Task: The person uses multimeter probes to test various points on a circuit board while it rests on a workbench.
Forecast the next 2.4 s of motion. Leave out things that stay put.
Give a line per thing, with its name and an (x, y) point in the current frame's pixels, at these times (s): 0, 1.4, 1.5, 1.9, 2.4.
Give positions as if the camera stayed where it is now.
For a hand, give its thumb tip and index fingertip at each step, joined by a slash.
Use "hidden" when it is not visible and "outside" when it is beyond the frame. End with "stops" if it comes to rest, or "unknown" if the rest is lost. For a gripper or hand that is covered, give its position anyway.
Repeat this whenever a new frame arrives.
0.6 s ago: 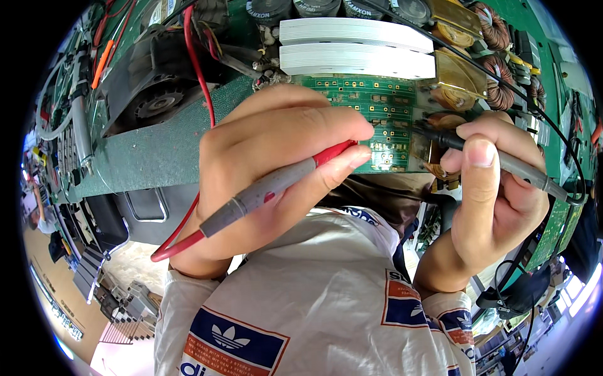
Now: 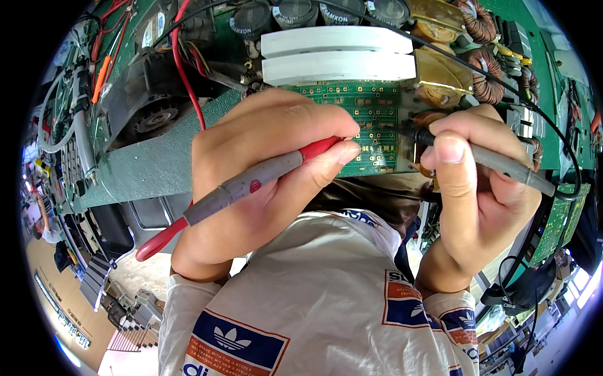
red and gray multimeter probe: (261, 174) (272, 166) (272, 166) (282, 164) (279, 160)
black and gray multimeter probe: (484, 157) (504, 147) (505, 142) (491, 126) (489, 125)
left hand: (340, 151)/(340, 128) (350, 152)/(350, 129) (350, 152)/(350, 130) (353, 150)/(351, 127) (354, 148)/(351, 124)
right hand: (444, 138)/(443, 124) (475, 125)/(456, 116) (478, 122)/(457, 114) (455, 109)/(448, 115) (448, 108)/(442, 114)

